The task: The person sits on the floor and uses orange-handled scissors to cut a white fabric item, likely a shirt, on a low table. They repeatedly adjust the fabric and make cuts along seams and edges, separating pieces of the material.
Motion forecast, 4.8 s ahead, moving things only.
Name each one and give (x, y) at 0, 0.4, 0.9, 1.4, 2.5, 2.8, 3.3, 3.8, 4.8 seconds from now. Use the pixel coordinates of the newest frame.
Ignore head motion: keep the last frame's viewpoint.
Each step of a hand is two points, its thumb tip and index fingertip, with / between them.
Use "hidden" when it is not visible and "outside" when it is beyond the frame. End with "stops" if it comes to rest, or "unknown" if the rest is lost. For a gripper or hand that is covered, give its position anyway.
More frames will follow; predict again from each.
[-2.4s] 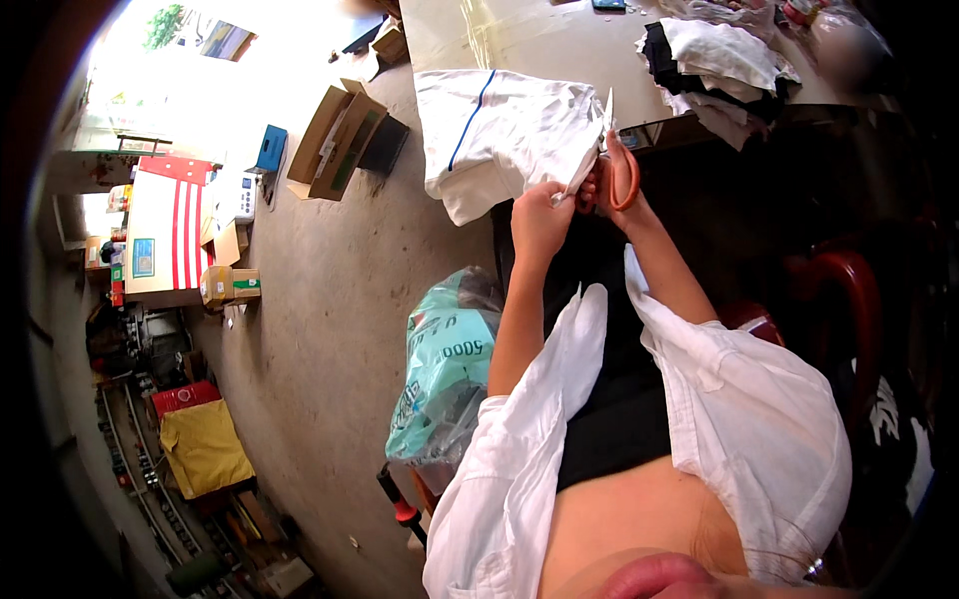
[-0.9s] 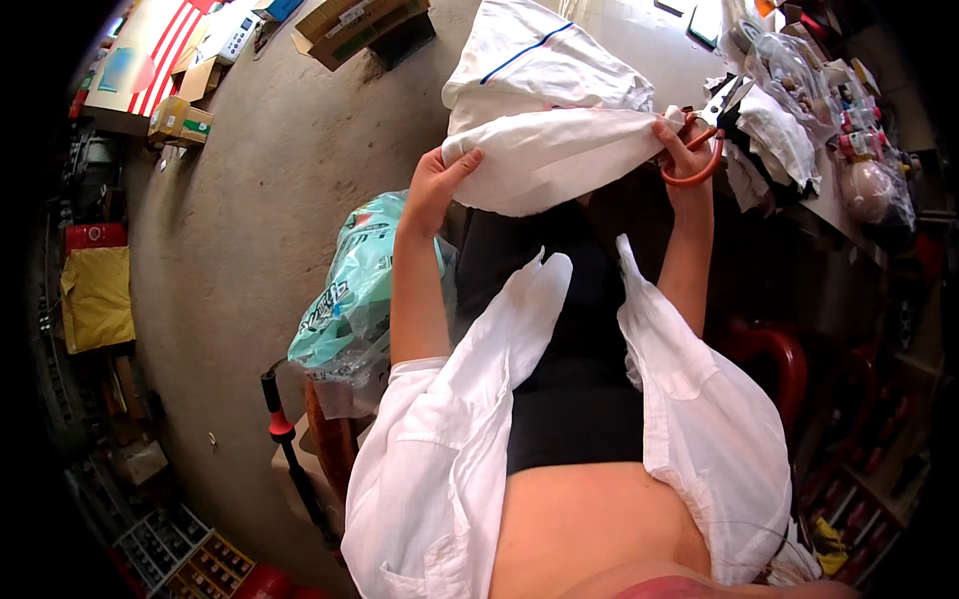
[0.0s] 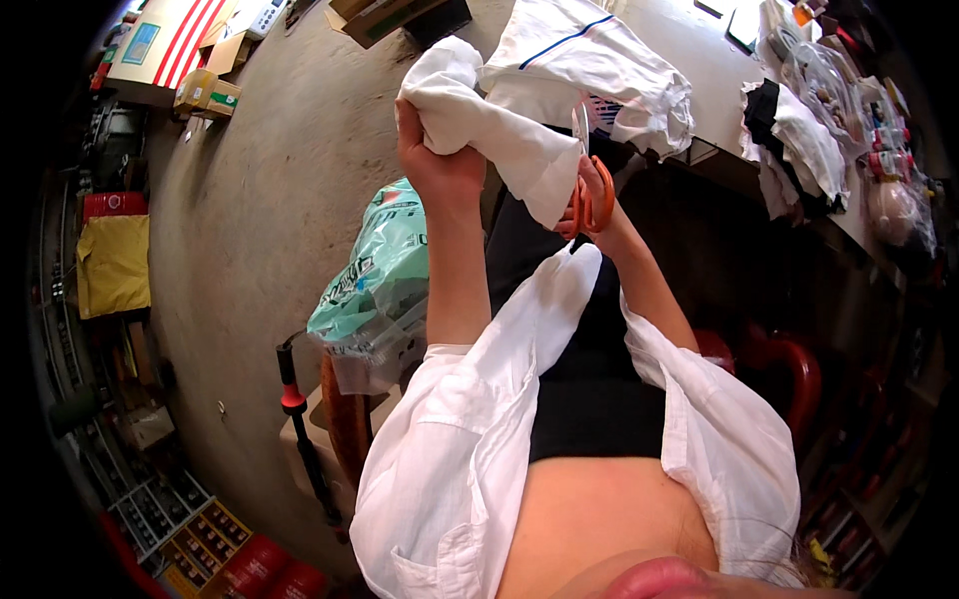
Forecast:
orange-handled scissors: (589, 177) (606, 167) (562, 150) (626, 49) (632, 117) (581, 176) (695, 147) (702, 146) (652, 44)
white shirt with blue stripe: (584, 67) (584, 67) (584, 67) (584, 67) (584, 67) (584, 67) (584, 67) (584, 67) (553, 62)
plain white fabric piece: (498, 127) (476, 126) (454, 114) (457, 91) (599, 66) (601, 78) (597, 79) (602, 86) (568, 41)
left hand: (398, 106)/(425, 77) (382, 115)/(402, 90) (383, 107)/(405, 77) (376, 124)/(389, 106) (517, 22)/(521, 28) (493, 98)/(497, 98) (600, 104)/(585, 101) (547, 87)/(543, 86) (576, 87)/(567, 88)
right hand: (585, 155)/(563, 184) (561, 164)/(582, 166) (501, 160)/(518, 165) (562, 52)/(577, 47) (605, 117)/(627, 119) (563, 179)/(573, 183) (683, 135)/(673, 136) (699, 126)/(688, 132) (636, 47)/(651, 54)

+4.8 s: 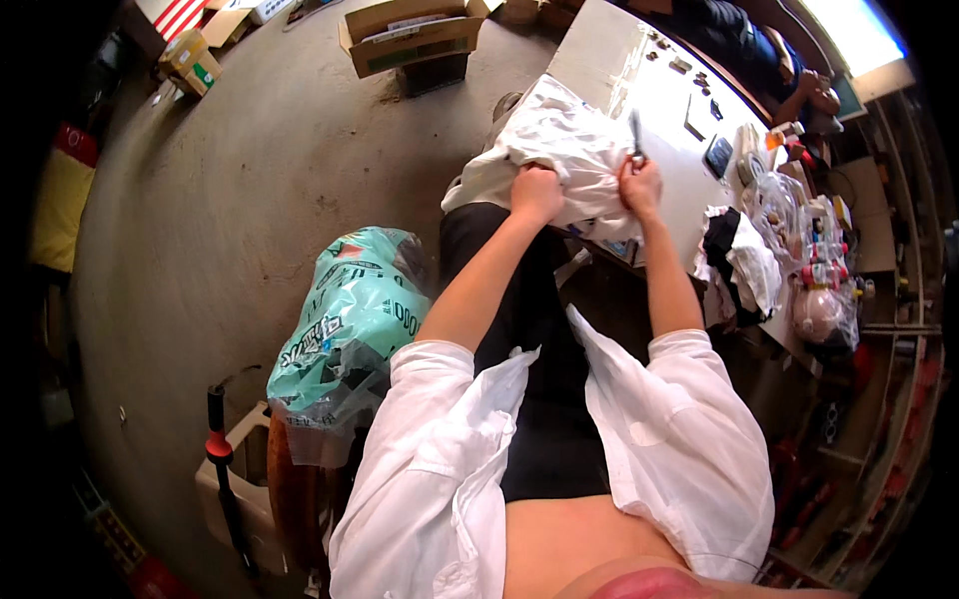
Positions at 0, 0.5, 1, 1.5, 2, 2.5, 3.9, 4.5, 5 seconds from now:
orange-handled scissors: (637, 157) (700, 199) (651, 232) (659, 241) (684, 250) (672, 261) (631, 218) (643, 249) (624, 230)
white shirt with blue stripe: (547, 157) (574, 154) (606, 165) (598, 174) (592, 185) (606, 156) stops
plain white fabric piece: (572, 144) (643, 162) (659, 171) (655, 184) (655, 188) (652, 198) (618, 168) (603, 170) (609, 175)
left hand: (559, 186)/(550, 184) (635, 208)/(628, 204) (624, 201)/(614, 191) (631, 205)/(624, 209) (608, 170)/(604, 178) (576, 162)/(572, 167) (559, 152)/(548, 155) (522, 145)/(524, 144) (545, 179)/(543, 171)
right hand: (623, 158)/(632, 166) (683, 195)/(698, 204) (643, 214)/(649, 230) (645, 217)/(648, 218) (666, 227)/(673, 226) (653, 239)/(662, 245) (605, 209)/(618, 216) (630, 237)/(631, 246) (631, 219)/(620, 224)

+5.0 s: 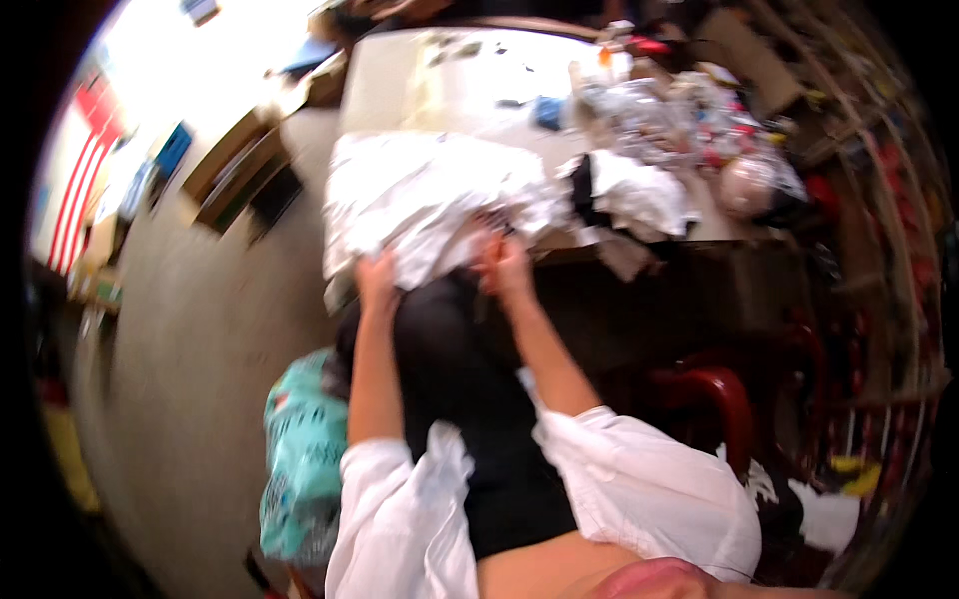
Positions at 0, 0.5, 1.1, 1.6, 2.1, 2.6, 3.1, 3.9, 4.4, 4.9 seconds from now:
orange-handled scissors: (491, 247) (493, 198) (498, 114) (552, 140) (546, 220) (588, 76) (523, 285) (490, 280) (494, 257) (492, 268)
plain white fabric piece: (427, 217) (420, 218) (399, 164) (445, 179) (457, 207) (465, 119) (477, 186) (483, 183) (487, 184) (495, 178)
left hand: (394, 246)/(392, 238) (413, 250)/(414, 234) (348, 182)/(356, 177) (396, 197)/(403, 202) (417, 238)/(414, 237) (395, 141)/(407, 136) (449, 206)/(449, 206) (465, 207)/(459, 211) (482, 209)/(479, 215) (480, 210)/(478, 219)
right hand: (491, 233)/(485, 243) (466, 195)/(477, 202) (466, 109)/(479, 110) (513, 139)/(526, 142) (515, 214)/(532, 215) (548, 82)/(555, 86) (515, 269)/(505, 279) (475, 271)/(469, 291) (482, 243)/(474, 271) (480, 254)/(482, 286)

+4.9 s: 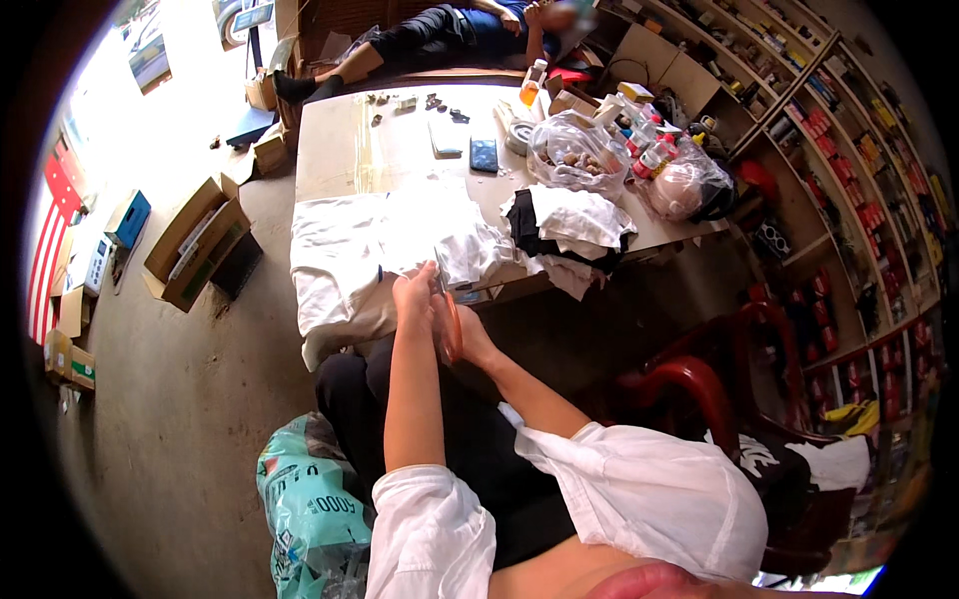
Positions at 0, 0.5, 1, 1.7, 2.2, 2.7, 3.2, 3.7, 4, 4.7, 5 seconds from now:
orange-handled scissors: (448, 310) (451, 304) (454, 303) (458, 293) (446, 297) (455, 286) (448, 276) (447, 294) (437, 300) (450, 300) (446, 301)
plain white fabric piece: (437, 228) (438, 233) (438, 230) (431, 232) (427, 237) (428, 232) (429, 234) (416, 245) (414, 251) (418, 237) (420, 237)
left hand: (429, 260)/(428, 268) (432, 264)/(432, 268) (435, 260)/(434, 265) (437, 259)/(441, 267) (416, 261)/(418, 265) (421, 254)/(432, 262) (425, 265)/(430, 275) (378, 248)/(373, 247) (362, 278)/(351, 282) (411, 266)/(405, 262) (406, 269)/(404, 266)
right hand: (435, 299)/(442, 329) (439, 291)/(443, 317) (441, 292)/(442, 312) (451, 274)/(455, 305) (441, 281)/(440, 312) (459, 265)/(437, 303) (439, 259)/(438, 288) (445, 277)/(440, 310) (436, 285)/(422, 319) (442, 284)/(441, 314) (440, 283)/(435, 314)

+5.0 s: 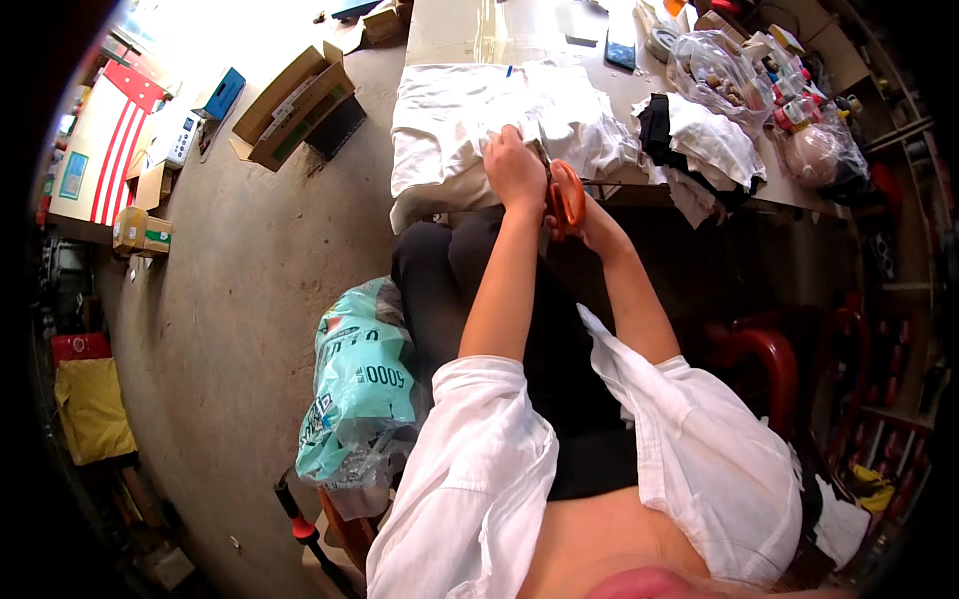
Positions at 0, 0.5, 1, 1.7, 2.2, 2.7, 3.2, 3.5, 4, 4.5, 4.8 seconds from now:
orange-handled scissors: (559, 186) (552, 170) (563, 166) (572, 166) (562, 169) (570, 174) (566, 154) (569, 158) (586, 153) (559, 77) (579, 77)
plain white fabric piece: (542, 114) (550, 111) (555, 117) (546, 113) (542, 113) (547, 111) (543, 114) (538, 120) (537, 126) (514, 94) (503, 25)
left hand: (521, 144)/(519, 140) (531, 151)/(526, 156) (544, 153)/(536, 153) (541, 151)/(541, 150) (543, 155)/(541, 159) (549, 148)/(533, 130) (548, 153)/(548, 154) (542, 155)/(543, 157) (551, 175)/(547, 177) (491, 90)/(487, 89) (514, 74)/(513, 68)
right hand: (557, 165)/(544, 197) (541, 155)/(534, 183) (550, 151)/(541, 187) (570, 143)/(554, 188) (555, 149)/(552, 182) (559, 154)/(563, 191) (558, 135)/(553, 174) (565, 131)/(560, 171) (583, 125)/(570, 164) (548, 56)/(548, 97) (589, 46)/(548, 86)

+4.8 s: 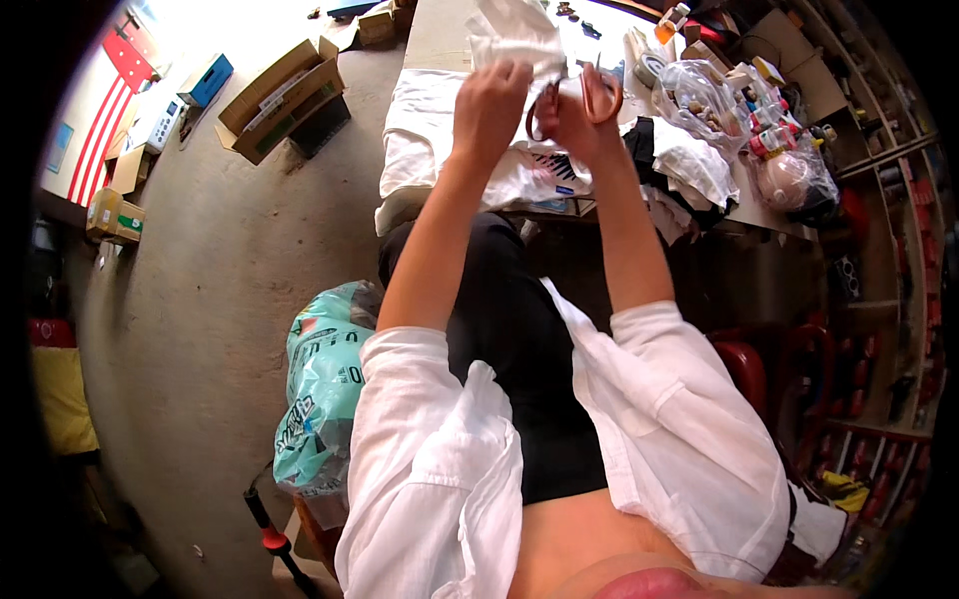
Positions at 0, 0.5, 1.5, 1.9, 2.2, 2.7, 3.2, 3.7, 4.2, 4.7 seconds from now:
orange-handled scissors: (580, 96) (577, 186) (591, 171) (594, 165) (611, 159) (611, 168) (614, 177) (620, 154) (620, 137) (622, 125)
plain white fabric piece: (517, 39) (537, 136) (545, 149) (550, 147) (558, 158) (563, 162) (558, 161) (563, 160) stops
left hand: (520, 87)/(520, 81) (515, 189)/(514, 189) (525, 197)/(529, 193) (529, 200)/(533, 197) (540, 218)/(547, 211) (538, 227)/(543, 222) (536, 226)/(540, 221) (538, 233)/(543, 226) (538, 229)/(539, 226) (539, 222)/(542, 216)
right hand: (592, 68)/(550, 102) (593, 166)/(548, 190) (600, 146)/(543, 149) (602, 139)/(579, 163) (613, 140)/(568, 143) (617, 143)/(595, 169) (622, 150)/(575, 171) (626, 136)/(574, 147) (633, 117)/(574, 129) (603, 118)/(605, 140)

